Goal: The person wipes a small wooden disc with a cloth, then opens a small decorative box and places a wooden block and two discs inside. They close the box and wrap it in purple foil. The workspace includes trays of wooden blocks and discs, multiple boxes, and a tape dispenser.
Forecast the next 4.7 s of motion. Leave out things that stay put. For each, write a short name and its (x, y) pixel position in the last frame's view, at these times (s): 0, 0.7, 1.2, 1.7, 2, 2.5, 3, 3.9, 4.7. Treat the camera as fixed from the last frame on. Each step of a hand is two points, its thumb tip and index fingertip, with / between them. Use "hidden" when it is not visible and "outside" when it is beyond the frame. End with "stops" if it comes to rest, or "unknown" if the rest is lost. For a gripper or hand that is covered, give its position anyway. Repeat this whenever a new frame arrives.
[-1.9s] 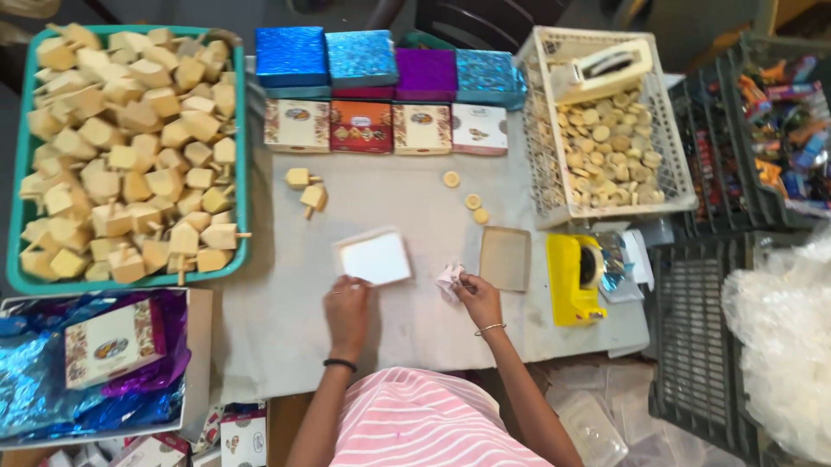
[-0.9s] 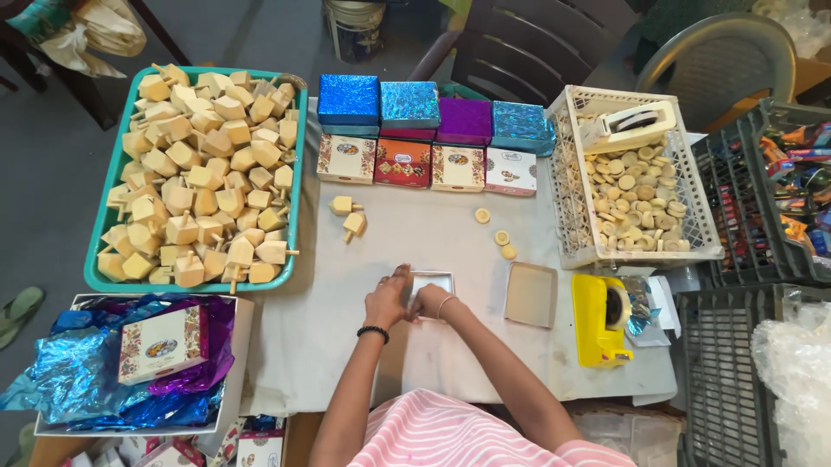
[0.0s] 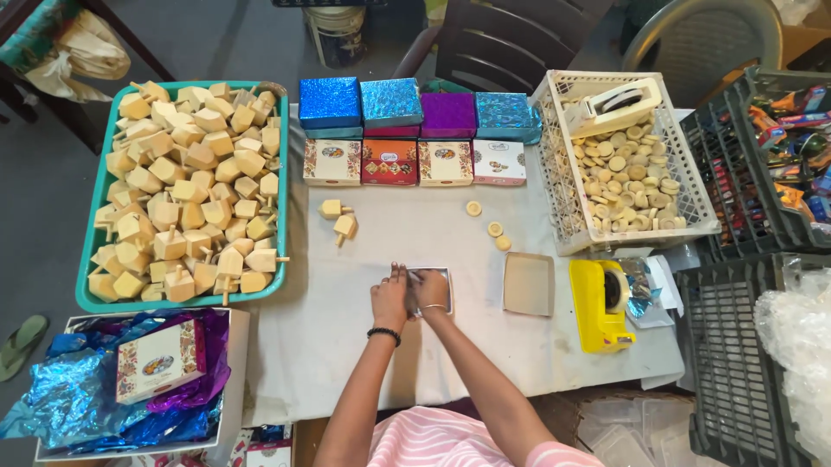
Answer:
white box base: (427, 291) (428, 299) (429, 297) (429, 300) (430, 292) (437, 257) stops
pale pink cloth: (414, 288) (432, 305) (427, 282) (433, 309) (466, 305) (515, 290) stops
wooden dreidel block: (331, 208) (331, 208) (331, 208) (331, 208) (331, 208) (331, 208) (331, 208) hidden (416, 249)
wooden dreidel block: (345, 226) (345, 226) (345, 226) (345, 226) (345, 226) (345, 226) (345, 226) (432, 249) (436, 263)
left hand: (411, 321)/(400, 263) (409, 324)/(401, 268) (409, 323)/(400, 269) (398, 293)/(400, 271) (413, 320)/(400, 267) (434, 270)/(430, 233) (393, 198)/(382, 184) (448, 257)/(413, 246) (421, 254)/(409, 233)
right hand: (415, 279)/(414, 271) (446, 319)/(438, 321) (440, 284)/(437, 284) (451, 316)/(452, 318) (483, 306)/(480, 317) (520, 327)/(538, 306) (522, 321)/(535, 301) (516, 322)/(522, 309) (519, 321)/(525, 310)

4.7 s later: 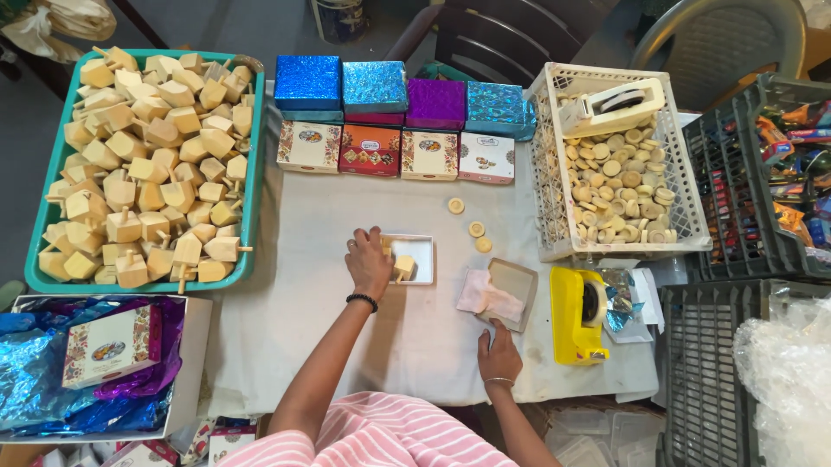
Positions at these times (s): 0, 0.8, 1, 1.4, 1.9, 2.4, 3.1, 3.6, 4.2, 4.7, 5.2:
wooden dreidel block: (404, 266) (420, 259) (423, 258) (423, 258) (423, 259) (422, 261) (425, 261) (414, 261) stops
left hand: (389, 255)/(377, 233) (428, 256)/(409, 262) (441, 256)/(410, 254) (444, 266)/(413, 232) (438, 269)/(418, 236) (438, 268)/(412, 251) (431, 271)/(423, 247) (364, 297)/(362, 286) (228, 388)/(206, 378) unknown
right hand: (486, 332)/(493, 320) (485, 332)/(493, 320) (486, 332)/(493, 321) (486, 332)/(493, 322) (485, 333)/(491, 322) (485, 332)/(492, 322) (484, 332)/(491, 320) (479, 332)/(486, 321) (503, 336)/(516, 331) (483, 248)/(482, 238) (447, 226)/(451, 206)

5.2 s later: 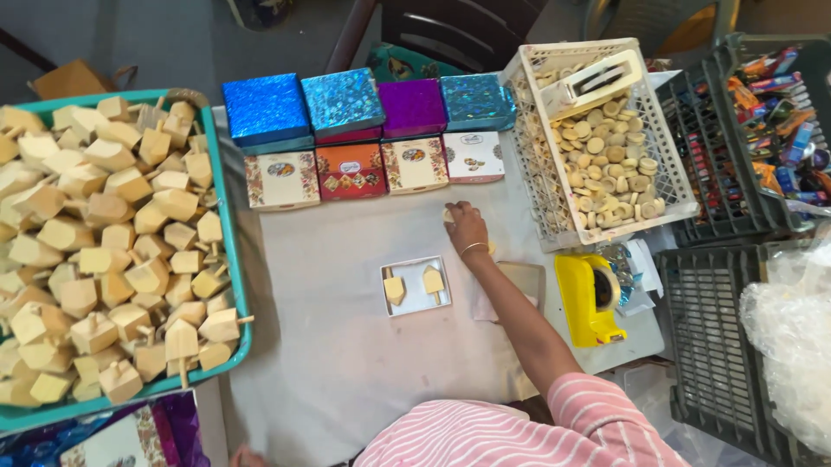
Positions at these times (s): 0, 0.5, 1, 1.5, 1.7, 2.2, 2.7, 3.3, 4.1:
small wooden disc: (449, 214) (417, 281) (410, 271) stops
small wooden disc: (480, 229) (480, 229) (477, 233) (466, 232) (430, 268) (409, 292) stops
left hand: (249, 431)/(246, 426) outside (421, 401)/(414, 395) (376, 357)/(368, 317) (376, 353)/(368, 316) (377, 351)/(369, 314) (378, 347)/(372, 311) (380, 342)/(375, 304) (369, 344)/(364, 309)
right hand: (447, 226)/(447, 205) (416, 287)/(415, 267) (470, 252)/(464, 237) (462, 238)/(470, 221) (429, 275)/(433, 253) (403, 305)/(411, 283) (408, 299)/(415, 279) (410, 289)/(417, 273) (427, 273)/(425, 264)

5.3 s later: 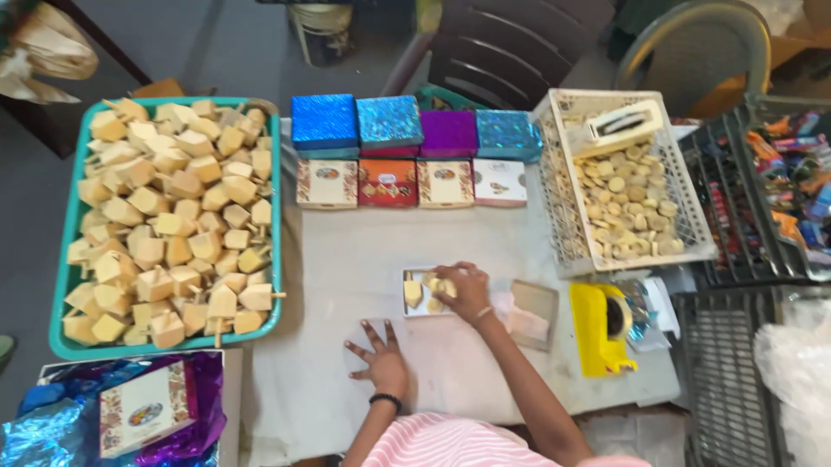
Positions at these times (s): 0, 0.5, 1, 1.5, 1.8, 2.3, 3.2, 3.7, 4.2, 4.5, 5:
floral box lid: (530, 314) (530, 314) (530, 314) (530, 314) (530, 314) (530, 314) (458, 274) (430, 283) (422, 279) (426, 278) (428, 283)
pale pink cloth: (518, 319) (518, 319) (518, 319) (506, 312) (517, 308) (535, 323) (569, 351) (569, 351) hidden hidden hidden
left hand: (387, 353)/(386, 319) (388, 351)/(386, 315) (393, 361)/(387, 313) (391, 370)/(389, 324) (408, 385)/(393, 334) (406, 386)/(397, 358) (398, 314)/(387, 298) (409, 321)/(402, 306) (428, 415)/(420, 399) (470, 411)/(467, 384) unknown
right hand: (438, 291)/(438, 269) (427, 295)/(427, 273) (471, 323)/(472, 306) (504, 323)/(507, 310) (524, 323)/(526, 313) (550, 347)/(551, 331) (499, 267)/(487, 263) (443, 270)/(459, 249) (435, 268)/(441, 245) (440, 262)/(445, 240) (490, 273)/(494, 252)

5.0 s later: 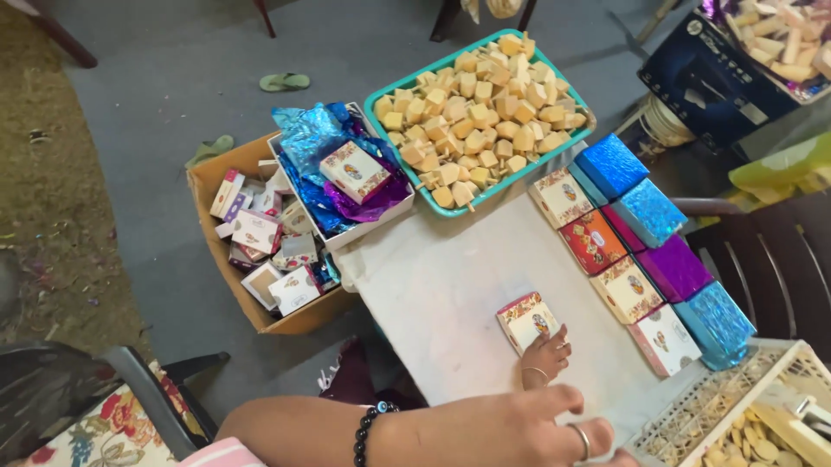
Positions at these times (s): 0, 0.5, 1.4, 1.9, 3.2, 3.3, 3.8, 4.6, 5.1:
floral box lid: (528, 324) (549, 339) (534, 331) stops
cream floral box with pink sides: (355, 171) (355, 171) (369, 178) (362, 183) (403, 151) (382, 142) (349, 178) (333, 168) (333, 168)
purple foil sheet: (377, 198) (377, 198) (377, 198) (377, 198) (365, 201) (362, 207) (341, 244) (432, 324) (511, 351)
right hand: (566, 382)/(587, 376) (565, 341)/(595, 335) (354, 214)/(352, 205) (354, 216)/(365, 182) (397, 185)/(424, 142) (381, 179)/(399, 131) (342, 215)/(347, 172) (471, 309)/(465, 296) (569, 384)/(568, 380)

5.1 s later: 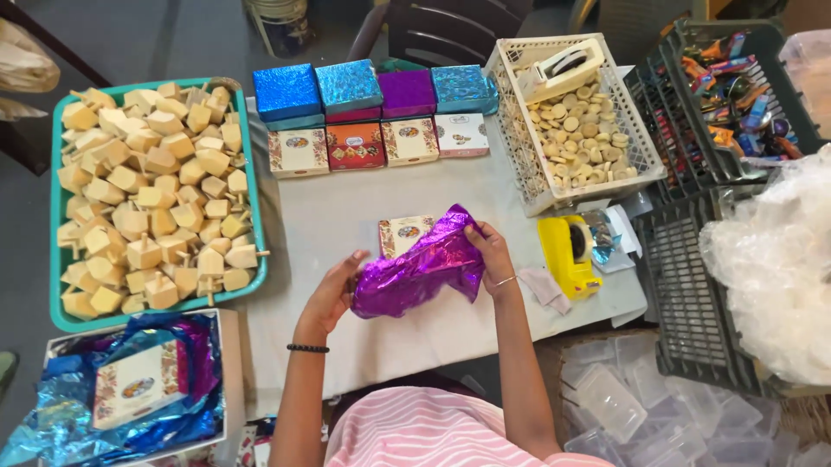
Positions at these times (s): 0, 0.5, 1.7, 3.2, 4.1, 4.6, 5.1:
floral box lid: (406, 237) (406, 237) (406, 237) hidden (434, 238) (499, 240) (423, 229)
purple foil sheet: (421, 269) (470, 248) (459, 186) (409, 244) (376, 219) (400, 221) (413, 239)
left hand: (363, 258)/(375, 256) (395, 246)/(389, 245) (422, 187)/(416, 186) (365, 250)/(373, 262) (407, 263)/(384, 250) (432, 281)/(424, 255) (437, 298)/(438, 273)
right hand: (466, 228)/(463, 227) (523, 220)/(523, 218) (511, 181)/(511, 175) (427, 313)/(418, 309) (437, 240)/(439, 236) (520, 240)/(515, 238) (440, 242)/(437, 219)

